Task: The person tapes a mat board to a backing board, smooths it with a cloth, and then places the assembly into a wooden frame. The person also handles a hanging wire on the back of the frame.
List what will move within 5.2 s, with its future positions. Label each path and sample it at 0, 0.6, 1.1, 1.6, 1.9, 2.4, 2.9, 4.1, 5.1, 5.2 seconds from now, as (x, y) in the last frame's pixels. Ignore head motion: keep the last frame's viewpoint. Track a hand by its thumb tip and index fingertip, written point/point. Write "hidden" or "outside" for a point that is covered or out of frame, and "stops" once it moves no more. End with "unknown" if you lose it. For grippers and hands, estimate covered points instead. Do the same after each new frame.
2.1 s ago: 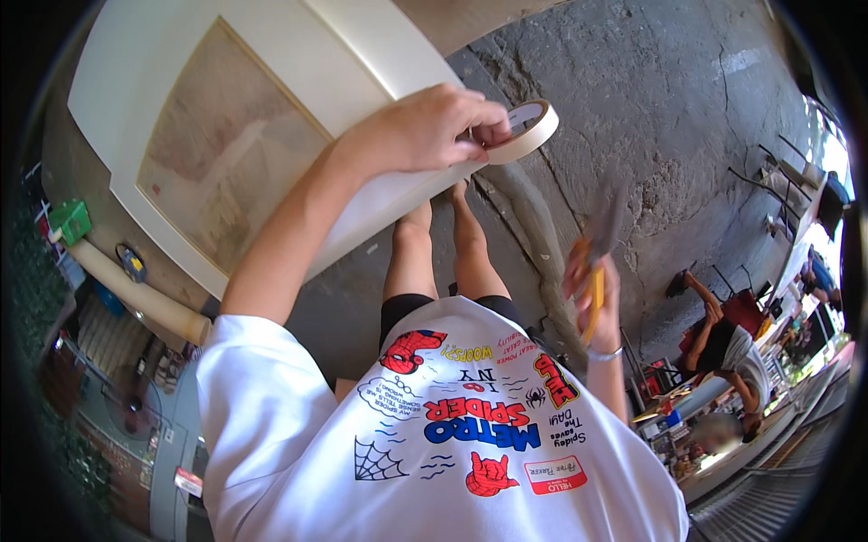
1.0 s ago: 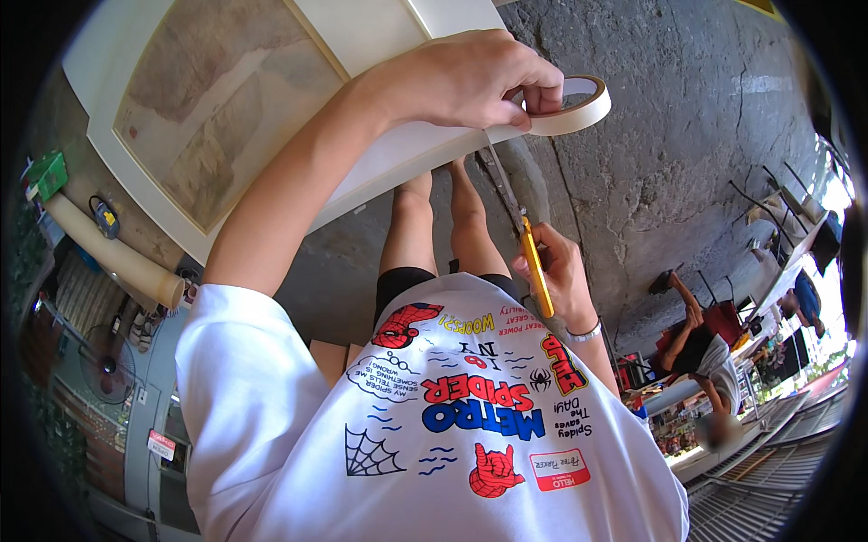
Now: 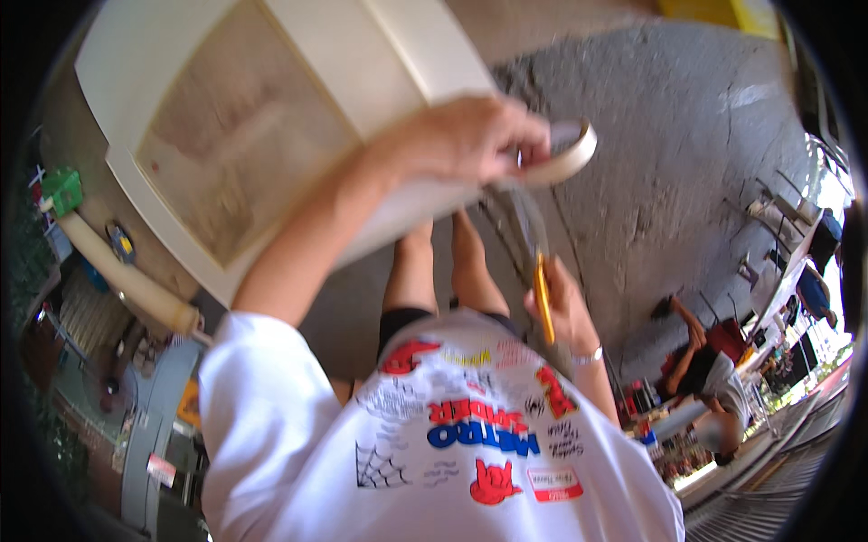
masking tape roll: (553, 152) outside hidden hidden hidden hidden hidden hidden hidden hidden
yellow-handled scissors: (538, 260) outside (588, 10) (588, 10) (588, 10) hidden hidden hidden hidden hidden
dark navy cloth with pink trim: hidden outside outside (407, 300) (361, 245) (450, 209) (247, 312) (351, 243) (261, 297) (255, 302)
left hand: (515, 172)/(528, 158) outside unknown
right hand: (520, 298)/(542, 283) outside outside (394, 296)/(398, 261) (377, 258)/(367, 234) (456, 194)/(458, 168) (259, 330)/(249, 324) (338, 241)/(352, 223) (245, 313)/(260, 292) (239, 317)/(253, 296)

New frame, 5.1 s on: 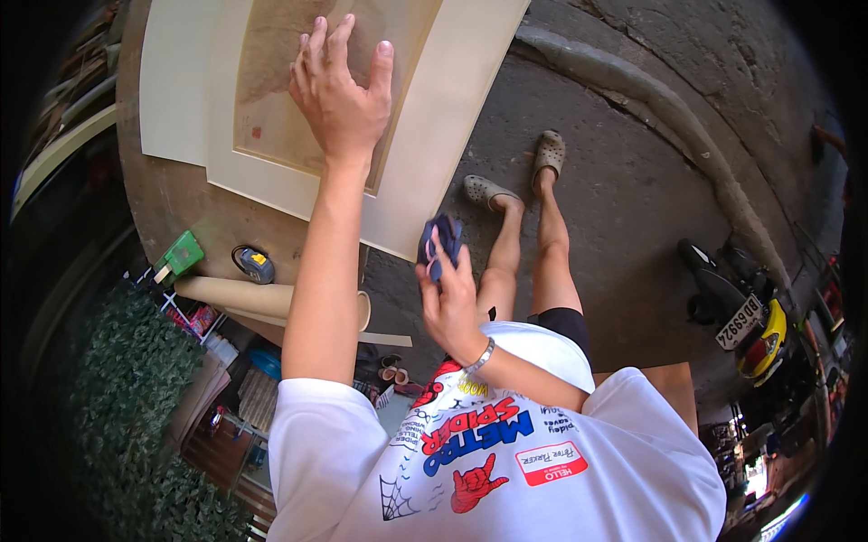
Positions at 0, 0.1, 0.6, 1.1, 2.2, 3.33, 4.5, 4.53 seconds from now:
dark navy cloth with pink trim: (439, 244) (434, 256) (525, 36) (540, 10) (442, 275) (447, 273) (550, 38) (563, 11)
left hand: (391, 45)/(352, 17) (392, 46)/(354, 17) (386, 51)/(350, 22) (388, 54)/(353, 22) (401, 45)/(363, 15) (240, 143)/(209, 145) (374, 66)/(312, 50) (377, 64)/(315, 47)
right hand: (424, 269)/(433, 225) (419, 279)/(426, 236) (502, 42)/(508, 28) outside/(526, 9) (426, 275)/(424, 266) (431, 281)/(434, 260) (524, 36)/(524, 43) (539, 11)/(535, 24)

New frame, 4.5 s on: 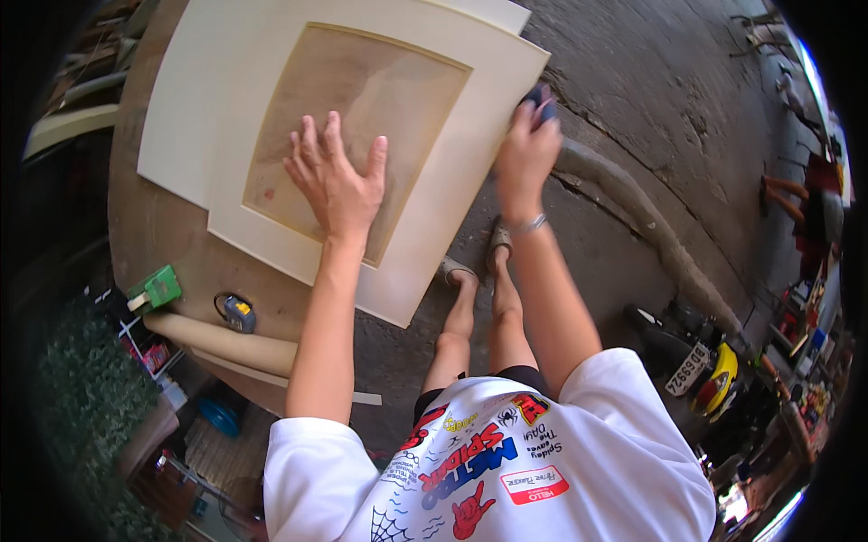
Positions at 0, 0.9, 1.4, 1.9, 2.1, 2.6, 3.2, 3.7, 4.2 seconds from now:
dark navy cloth with pink trim: (538, 104) (541, 158) outside outside outside outside hidden hidden hidden
matted painting with backing board: (355, 135) (355, 135) (363, 135) (393, 140) (376, 131) outside hidden hidden hidden
left hand: (384, 140)/(333, 112) (380, 130)/(334, 110) (537, 199)/(546, 193) (500, 188)/(505, 181) (493, 201)/(495, 191) (199, 158)/(217, 142) unknown
right hand: (522, 110)/(517, 121) (527, 182)/(523, 166) (289, 36)/(281, 27) (262, 92)/(269, 80) (232, 87)/(255, 69) unknown

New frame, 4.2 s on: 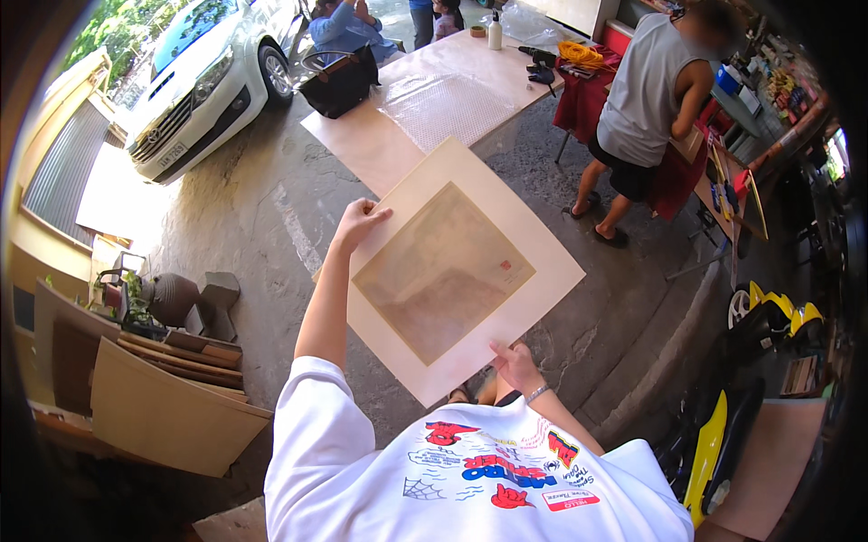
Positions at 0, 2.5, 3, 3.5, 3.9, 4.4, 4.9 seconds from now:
matted painting with backing board: (443, 272) (460, 118) stops
dark blue round cloth pad: hidden hidden hidden (749, 195) (737, 193) (736, 204) (731, 202)
left hand: (391, 210)/(379, 212) (627, 221)/(624, 223) (686, 256)/(684, 259) (736, 226)/(733, 226) (724, 198)/(719, 187) (726, 193)/(721, 186) (711, 169)/(709, 173)

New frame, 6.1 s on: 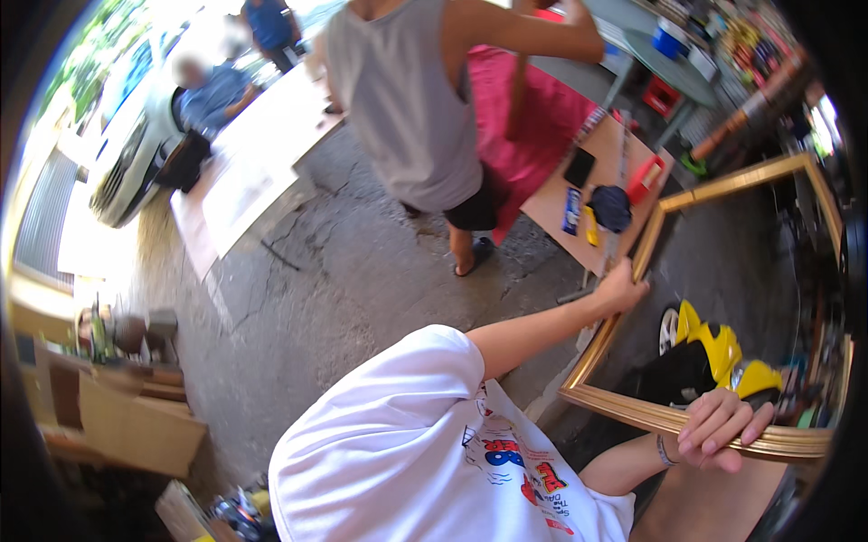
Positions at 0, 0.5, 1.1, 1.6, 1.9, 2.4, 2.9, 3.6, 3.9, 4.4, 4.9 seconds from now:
matted painting with backing board: (248, 192) (248, 192) (248, 192) (248, 192) (238, 197) (215, 185) (204, 175) (217, 80) (231, 78) (232, 91) (217, 101)
gold wooden picture frame: (719, 305) (331, 361) (159, 373) (130, 384) (118, 374) (119, 313) (124, 284) (192, 212) (222, 191) (231, 189) (223, 192)
left hand: (641, 282)/(624, 268) (402, 357)/(409, 363) (178, 427)/(180, 429) (116, 426)/(128, 441) (92, 418)/(102, 428) (92, 372)/(104, 376) (101, 350)/(111, 347) (157, 278)/(169, 278) (193, 248)/(206, 250) (212, 235)/(225, 239) (211, 225)/(209, 231)
right hand: (727, 471)/(743, 430) (237, 392)/(244, 380) (144, 403)/(148, 393) (285, 221)/(292, 230) (271, 225)/(276, 226) (248, 211)/(251, 210) (241, 186)/(244, 183) (247, 77)/(242, 75) (265, 69)/(262, 69) (262, 80)/(258, 81) (242, 93)/(248, 86)

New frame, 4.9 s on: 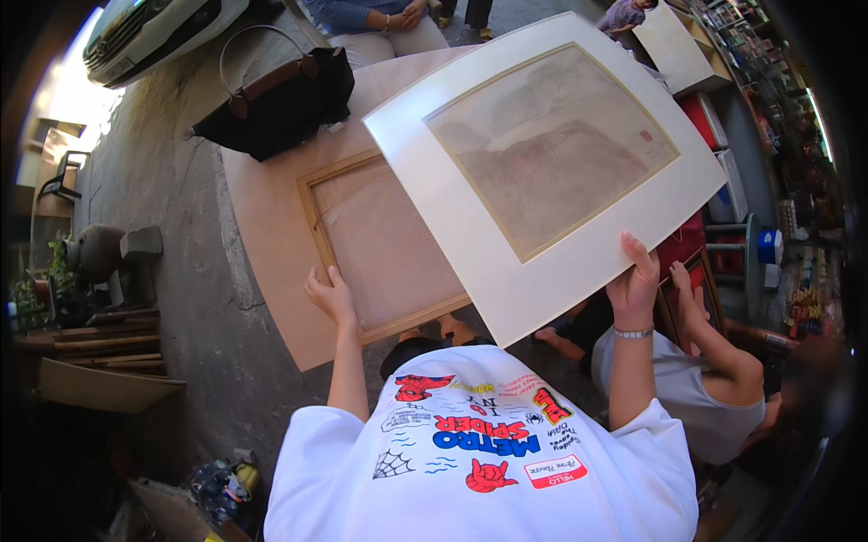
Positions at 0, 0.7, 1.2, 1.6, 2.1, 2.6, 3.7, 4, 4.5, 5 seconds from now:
matted painting with backing board: (553, 146) (429, 157) (391, 188) (393, 184) (425, 248) (429, 253) (426, 247) (431, 241) (425, 243) (409, 239)
gold wooden picture frame: (393, 244) (403, 234) (409, 228) stops
left hand: (331, 264)/(318, 263) (372, 138)/(426, 116) (342, 175)/(393, 139) (221, 258)/(262, 194) (343, 332)/(334, 313) (359, 358)/(347, 353) (360, 346)/(349, 341) (358, 341)/(346, 338) (372, 330)/(347, 336) (385, 348)/(354, 360)
right hand: (628, 234)/(631, 211) (462, 261)/(419, 209) (575, 213)/(587, 189) (560, 193)/(537, 197) (538, 250)/(531, 266) (527, 266)/(527, 280) (526, 257)/(528, 271) (522, 255)/(529, 269) (522, 251)/(531, 264) (508, 221)/(520, 228)

